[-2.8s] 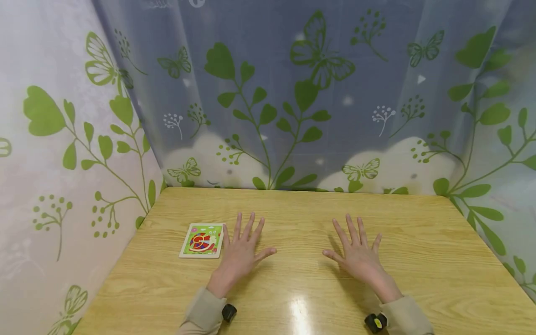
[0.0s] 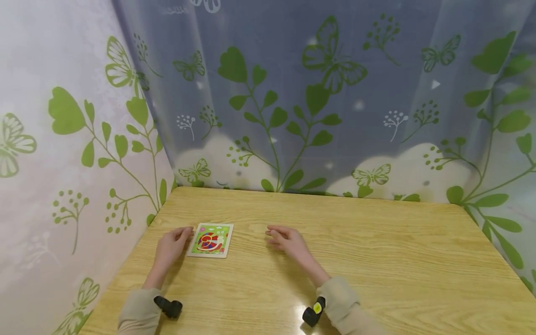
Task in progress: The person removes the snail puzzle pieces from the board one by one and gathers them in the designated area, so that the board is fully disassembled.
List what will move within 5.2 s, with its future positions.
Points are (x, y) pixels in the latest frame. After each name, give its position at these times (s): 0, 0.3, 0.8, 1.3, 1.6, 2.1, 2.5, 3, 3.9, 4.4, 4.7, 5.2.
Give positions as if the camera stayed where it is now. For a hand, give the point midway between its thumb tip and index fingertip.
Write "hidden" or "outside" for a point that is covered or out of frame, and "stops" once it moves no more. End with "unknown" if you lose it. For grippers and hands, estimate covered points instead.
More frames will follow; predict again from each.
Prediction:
snail puzzle board: (210, 240) (210, 240) (212, 239) (221, 240) (227, 239) (236, 240) (241, 240) (250, 241) (267, 243) (280, 244) (288, 245) (298, 248)
green puzzle piece with pink spot: (204, 231) (204, 231) (205, 230) (213, 229) (219, 230) (229, 231) (233, 231) (241, 231) (258, 233) (269, 233) (277, 234) (286, 237)
green puzzle piece with red edge: (213, 232) (213, 232) (214, 231) (223, 231) (229, 231) (239, 232) (243, 232) (251, 232) (268, 234) (280, 235) (288, 236) (297, 238)
green and white puzzle piece: (223, 232) (223, 232) (224, 231) (233, 231) (239, 231) (249, 232) (253, 232) (261, 233) (278, 235) (290, 236) (298, 237) (308, 239)
left hand: (194, 225) (195, 226) (197, 226) (205, 226) (212, 226) (221, 226) (225, 226) (233, 226) (249, 228) (259, 229) (267, 230) (276, 231)
right hand: (270, 226) (263, 227) (256, 229) (255, 229) (256, 229) (261, 228) (266, 228) (274, 229) (291, 231) (302, 232) (310, 233) (320, 234)

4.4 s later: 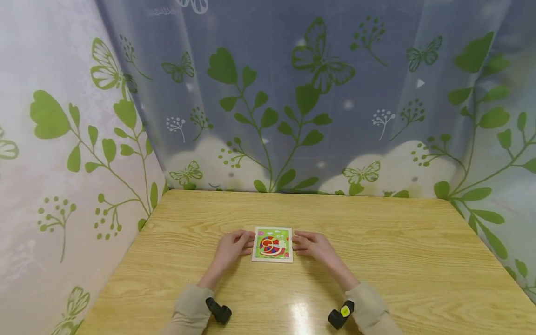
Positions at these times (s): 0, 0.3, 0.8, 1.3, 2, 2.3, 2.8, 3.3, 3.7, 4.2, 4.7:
snail puzzle board: (273, 244) (281, 245) (291, 247) (299, 249) (304, 254) stops
green puzzle piece with pink spot: (263, 234) (270, 234) (280, 237) (288, 238) (292, 243) stops
green puzzle piece with red edge: (273, 234) (281, 235) (290, 238) (298, 239) (303, 244) stops
green and white puzzle piece: (283, 235) (291, 236) (301, 238) (309, 239) (314, 245) (314, 247) (315, 247) (315, 247) hidden hidden hidden
left hand: (253, 230) (260, 230) (270, 231) (278, 233) (282, 238) (282, 239) (281, 239) (279, 230) (280, 227) (288, 228) (289, 231)
right hand: (296, 231) (304, 232) (313, 233) (321, 234) (326, 239) (328, 241) (327, 237) (310, 242) (302, 254) stops

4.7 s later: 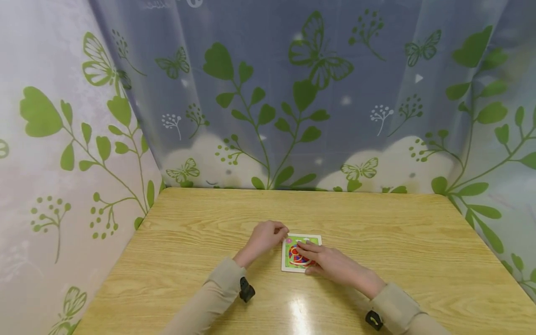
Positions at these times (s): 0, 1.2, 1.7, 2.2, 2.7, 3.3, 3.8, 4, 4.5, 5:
green puzzle piece with pink spot: (290, 241) (291, 240) (291, 238) (285, 235) (271, 233) (248, 234) (229, 228) (222, 227) (213, 229) (214, 230)
left hand: (287, 228) (291, 233) (289, 232) (283, 227) (269, 223) (249, 224) (229, 220) (223, 219) (216, 221) (217, 224)

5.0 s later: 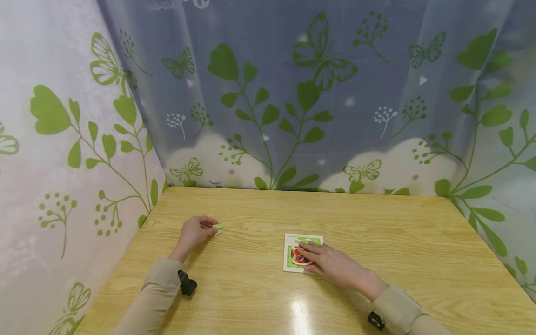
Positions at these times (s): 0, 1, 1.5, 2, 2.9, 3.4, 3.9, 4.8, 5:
left hand: (220, 223) (220, 211) (238, 209) (263, 214) (294, 226) (296, 229) stops
right hand: (300, 255) (300, 253) (301, 253) (309, 257) stops

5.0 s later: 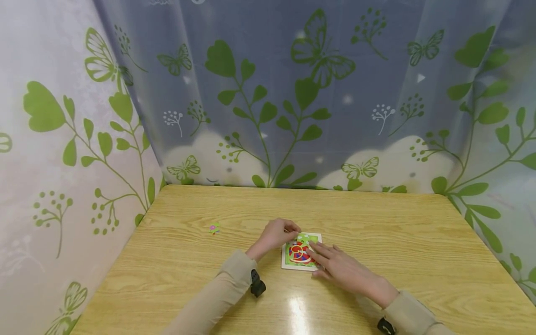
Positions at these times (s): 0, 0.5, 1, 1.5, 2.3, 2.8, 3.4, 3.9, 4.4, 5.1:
green puzzle piece with red edge: (302, 238) (301, 235) (292, 229) (276, 226) (246, 220) (236, 221) (235, 227) stops
left hand: (298, 229) (296, 227) (288, 222) (273, 220) (244, 214) (234, 215) (235, 222) (235, 223) (242, 209) (268, 207)

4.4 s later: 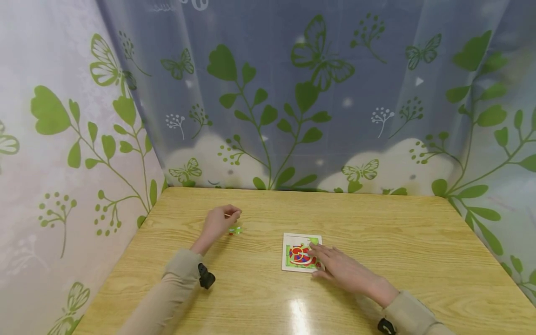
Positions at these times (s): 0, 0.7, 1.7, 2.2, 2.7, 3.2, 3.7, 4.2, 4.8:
green and white puzzle piece: (314, 241) (314, 241) (314, 241) (314, 241) (314, 241) (314, 241) (315, 241) (309, 237) (291, 232)
left hand: (242, 210) (269, 208) (301, 226) (307, 233) (309, 231) (310, 231) (311, 232) (306, 228) (288, 222)

